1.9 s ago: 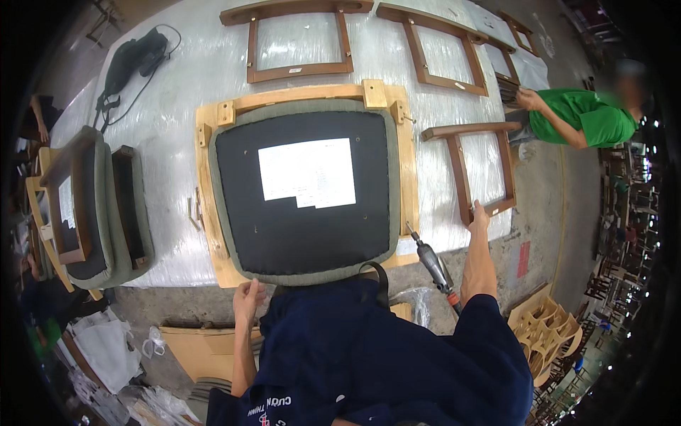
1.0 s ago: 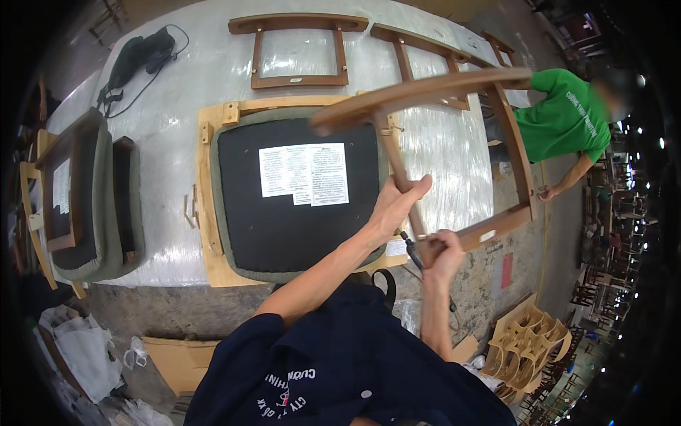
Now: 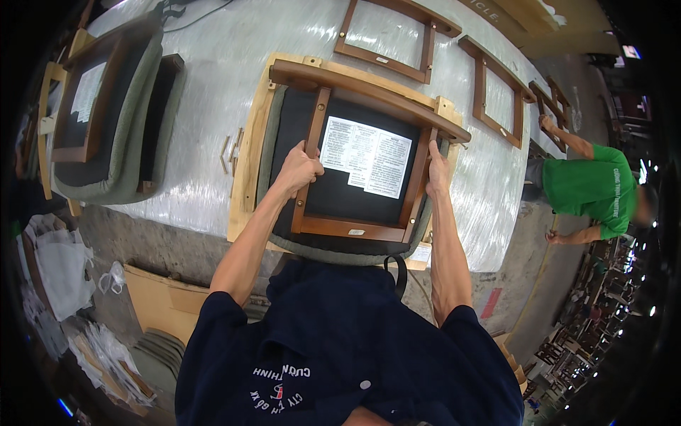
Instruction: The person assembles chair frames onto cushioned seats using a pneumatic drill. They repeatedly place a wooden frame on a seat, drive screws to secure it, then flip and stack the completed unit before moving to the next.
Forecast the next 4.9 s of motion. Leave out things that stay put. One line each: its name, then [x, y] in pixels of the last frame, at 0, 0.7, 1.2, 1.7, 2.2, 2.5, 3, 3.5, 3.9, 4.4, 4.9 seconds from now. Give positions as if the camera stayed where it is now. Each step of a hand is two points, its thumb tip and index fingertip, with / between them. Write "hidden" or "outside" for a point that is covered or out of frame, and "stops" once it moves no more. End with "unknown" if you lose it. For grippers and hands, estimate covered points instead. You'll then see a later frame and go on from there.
pneumatic drill: [444, 270] [444, 270] [444, 270] [444, 270] [468, 262] [490, 220] [493, 166] [480, 137] [458, 124] [359, 93] [336, 72]
left hand: [320, 170]/[316, 155] [321, 169]/[314, 157] [317, 144]/[305, 145] [327, 159]/[307, 141] [344, 229]/[356, 215] [346, 227]/[357, 214] [348, 230]/[359, 215] [350, 230]/[360, 216] [356, 233]/[363, 218] [360, 225]/[362, 221] [362, 223]/[362, 221]
right hand: [432, 140]/[425, 149] [432, 144]/[431, 155] [418, 147]/[424, 152] [408, 260]/[414, 251] [449, 246]/[469, 241] [468, 199]/[474, 196] [470, 141]/[474, 140] [452, 123]/[457, 122] [429, 101]/[439, 95] [340, 83]/[351, 74] [323, 72]/[329, 68]

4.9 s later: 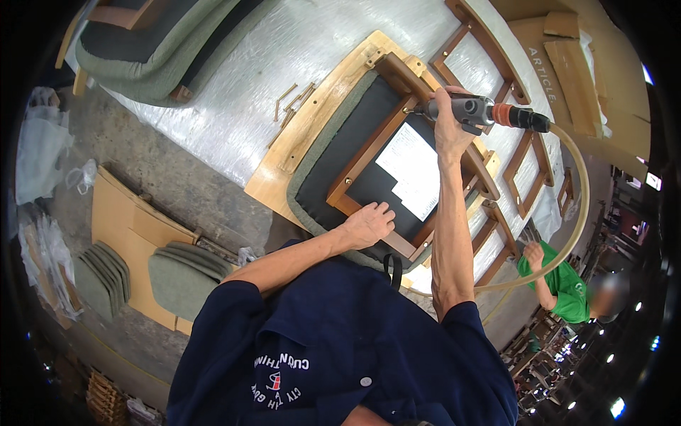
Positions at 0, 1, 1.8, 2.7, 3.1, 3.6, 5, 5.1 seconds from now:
pneumatic drill: [476, 111] [474, 113] [472, 112] [477, 153] [415, 205] [388, 207] [469, 287] [469, 284]
left hand: [381, 229]/[381, 227] [379, 229]/[381, 225] [381, 230]/[384, 228] [373, 220]/[373, 220] [375, 217]/[374, 217] [383, 213]/[388, 203] [361, 218]/[375, 209] [361, 218]/[375, 209]
right hand: [439, 89]/[445, 88] [444, 89]/[450, 88] [437, 89]/[440, 89] [446, 117]/[455, 111] [388, 173]/[398, 164] [364, 176]/[375, 168] [459, 254]/[456, 257] [457, 252]/[454, 254]

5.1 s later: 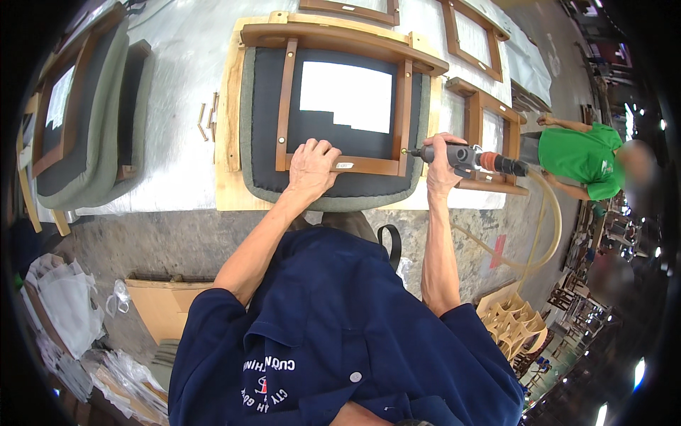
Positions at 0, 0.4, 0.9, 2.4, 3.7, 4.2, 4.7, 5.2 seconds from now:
brown wooden chair frame: [344, 99] [344, 99] [344, 99] [351, 93] hidden [72, 156] stops
green cushioned seat: [336, 117] [336, 117] [336, 117] [366, 120] [59, 111] hidden [45, 104] [45, 104]
pneumatic drill: [461, 158] [461, 167] [467, 192] [450, 203] stops
left hand: [333, 170]/[338, 154] [334, 170]/[338, 152] [338, 172]/[337, 150] [206, 78]/[232, 85] unknown
right hand: [435, 138]/[433, 143] [437, 145]/[446, 139] [459, 170]/[464, 170] [428, 130]/[448, 111] [72, 124]/[92, 81] [242, 276]/[254, 274] [260, 322]/[271, 316] [254, 335]/[263, 328]

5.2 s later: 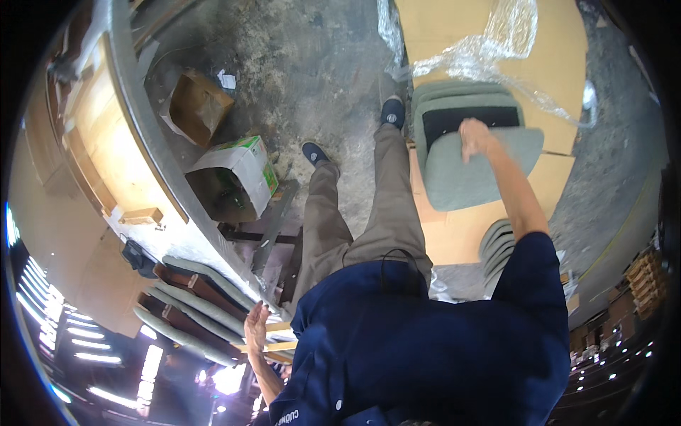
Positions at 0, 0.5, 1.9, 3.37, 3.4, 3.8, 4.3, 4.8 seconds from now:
green cushioned seat: [481, 168] [469, 224] [114, 161] [116, 151] stops
brown wooden chair frame: [84, 178] [84, 178] [84, 178] [84, 178] [84, 178] [88, 172] [78, 190] [69, 202]
left hand: [266, 307]/[261, 304] [276, 245]/[274, 231] [112, 239]/[118, 224] [161, 188]/[184, 166] [162, 186]/[186, 165] [177, 161]/[200, 145] [160, 156]/[182, 141] [111, 243]/[112, 216]
right hand: [470, 160]/[468, 139] [524, 259]/[534, 237] [95, 143]/[118, 129] [49, 114]/[58, 95] [52, 120]/[61, 101] [90, 138]/[92, 120] [70, 166]/[74, 157] [50, 156]/[49, 149]

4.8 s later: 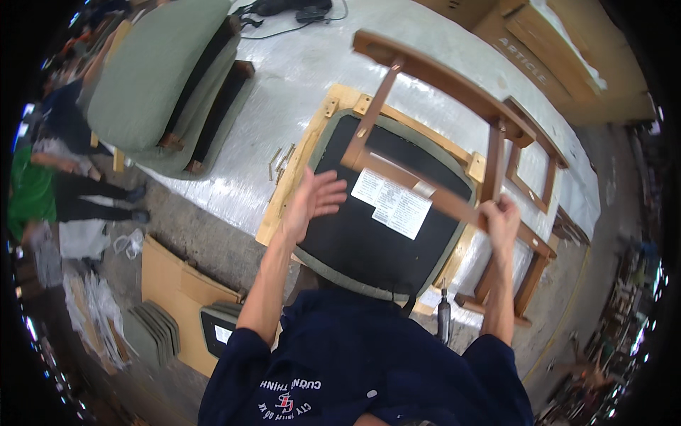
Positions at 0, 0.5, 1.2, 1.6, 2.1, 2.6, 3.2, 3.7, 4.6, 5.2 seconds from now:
pneumatic drill: [444, 317] [444, 317] [444, 317] [444, 317] [447, 327] [476, 306] [465, 299] [468, 288] [371, 256] [339, 227]
brown wooden chair frame: [434, 138] [400, 189] [398, 189] [395, 193] stops
left hand: [311, 168]/[336, 177] [352, 200]/[342, 179] [352, 189]/[343, 176] [353, 204]/[340, 179] [352, 255]/[364, 243] [356, 250]/[367, 241] [357, 251]/[367, 241] [360, 251]/[369, 242] [364, 250]/[371, 243] [368, 245]/[377, 237]
right hand: [484, 203]/[487, 208] [422, 256]/[431, 252] [461, 191]/[461, 196] [442, 260]/[450, 256] [451, 314]/[453, 309] [474, 282]/[482, 282] [462, 271]/[465, 271] [457, 261]/[463, 263] [364, 225]/[379, 220] [331, 203]/[343, 200]

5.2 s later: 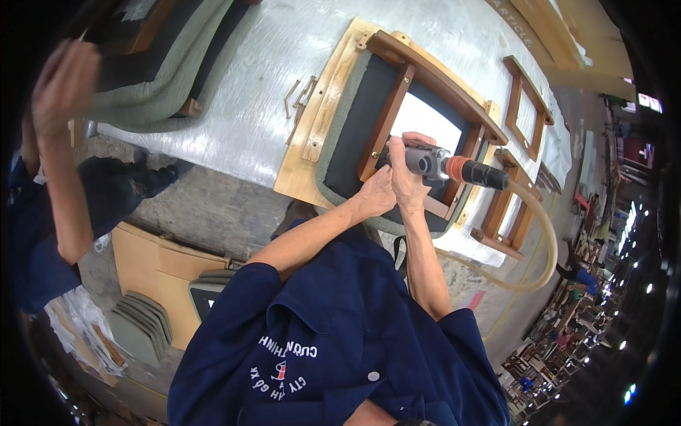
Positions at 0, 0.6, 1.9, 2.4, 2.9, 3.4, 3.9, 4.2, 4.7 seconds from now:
pneumatic drill: [434, 165] [410, 150] [466, 52] [466, 41] [543, 118] [544, 146] [544, 159] [542, 158] [546, 140]
left hand: [406, 185]/[412, 176] [402, 190]/[405, 186] [396, 196]/[399, 192] [396, 197]/[399, 192] [391, 197]/[400, 187] stops
right hand: [394, 139]/[404, 137] [389, 145]/[399, 143] [432, 59]/[441, 57] [421, 52]/[427, 52] [512, 112]/[517, 113] [511, 135]/[513, 137] [515, 145]/[517, 148] [513, 145]/[516, 147] [509, 129]/[511, 130]

